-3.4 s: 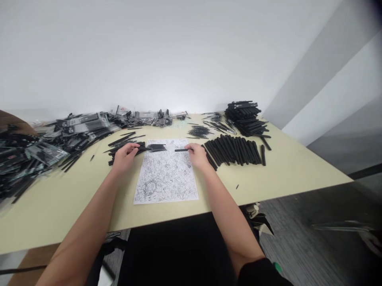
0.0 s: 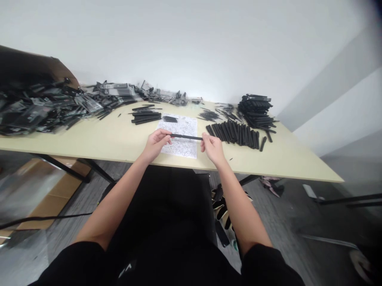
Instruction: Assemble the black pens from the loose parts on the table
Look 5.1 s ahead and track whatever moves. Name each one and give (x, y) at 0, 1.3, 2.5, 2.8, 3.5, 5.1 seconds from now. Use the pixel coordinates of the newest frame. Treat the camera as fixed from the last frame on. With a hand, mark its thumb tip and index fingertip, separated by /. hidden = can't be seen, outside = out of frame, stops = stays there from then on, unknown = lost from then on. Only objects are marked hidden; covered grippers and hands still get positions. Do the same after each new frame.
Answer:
black pen barrel: (187, 137) (173, 145) hidden hidden (207, 139) (183, 137)
left hand: (171, 136)/(170, 135) (160, 138)/(159, 138) (150, 130)/(152, 127) (191, 137)/(197, 136) (205, 139)/(208, 141) (178, 138)/(179, 138)
right hand: (203, 133)/(201, 145) (185, 140)/(183, 142) (186, 199)/(186, 189) (182, 210)/(179, 198) (182, 210)/(179, 198) (231, 182)/(231, 180)

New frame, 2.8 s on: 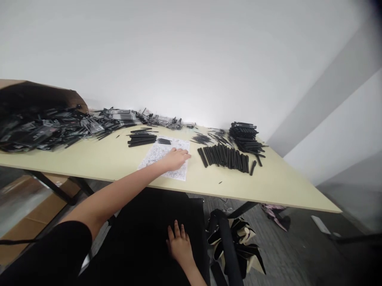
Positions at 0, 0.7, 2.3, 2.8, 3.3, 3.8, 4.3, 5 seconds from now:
black pen barrel: hidden (198, 162) (175, 159) (176, 157) (178, 162) stops
left hand: (182, 160)/(188, 158) (196, 162)/(199, 164) (169, 160)/(171, 160) (170, 160)/(171, 160) (170, 163)/(173, 163) stops
right hand: (170, 242)/(168, 226) (170, 242)/(169, 226) (223, 210)/(224, 207) (192, 159)/(192, 161) (183, 158)/(186, 168) (181, 162)/(185, 161) (183, 161)/(187, 170) (181, 163)/(185, 166)

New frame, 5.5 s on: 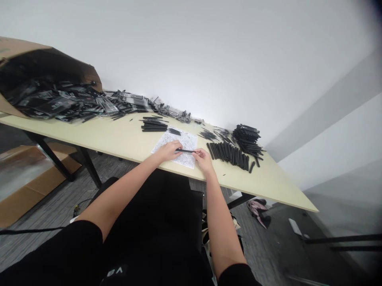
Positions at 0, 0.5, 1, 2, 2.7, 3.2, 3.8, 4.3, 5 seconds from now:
left hand: (181, 153)/(182, 151) (182, 151)/(182, 151) (181, 153)/(182, 151) (181, 152)/(181, 151) (182, 152)/(180, 152) (179, 153)/(179, 151) (181, 151)/(180, 152) (177, 150)/(177, 146) (156, 112)/(156, 113)

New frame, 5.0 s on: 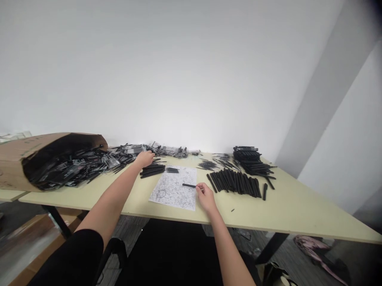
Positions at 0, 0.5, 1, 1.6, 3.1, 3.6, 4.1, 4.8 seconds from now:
black pen barrel: (190, 186) (191, 187) (190, 187) (190, 187) (201, 182) stops
bunch of thin pen refills: (173, 170) (173, 170) (173, 170) (176, 170) (179, 182) stops
left hand: (154, 157)/(154, 158) (155, 158)/(151, 157) (149, 157)/(147, 156) (177, 172)/(179, 167) (178, 184)/(182, 182) (177, 182)/(182, 181) stops
right hand: (197, 187)/(196, 188) (197, 187)/(196, 189) (197, 187)/(195, 189) (197, 188)/(196, 189) (205, 183)/(206, 185) (208, 185)/(207, 186) stops

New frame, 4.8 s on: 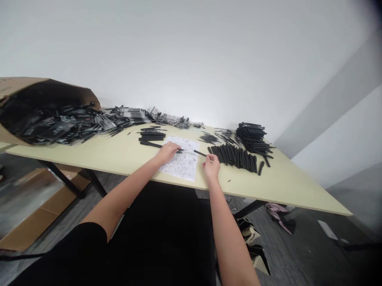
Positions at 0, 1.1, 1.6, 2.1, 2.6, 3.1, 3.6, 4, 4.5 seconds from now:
black pen barrel: (201, 153) (192, 156) (199, 152) (193, 155) (191, 155) (193, 154) (189, 156) stops
left hand: (177, 150)/(181, 150) (178, 153)/(180, 153) (179, 153)/(178, 152) (179, 152)/(178, 148) (180, 155)/(180, 151) (184, 158)/(183, 152) stops
right hand: (208, 156)/(207, 156) (197, 157)/(197, 158) (203, 155)/(204, 156) (199, 158)/(199, 158) (198, 158)/(198, 157) (201, 155)/(199, 157) (194, 159)/(194, 156) stops

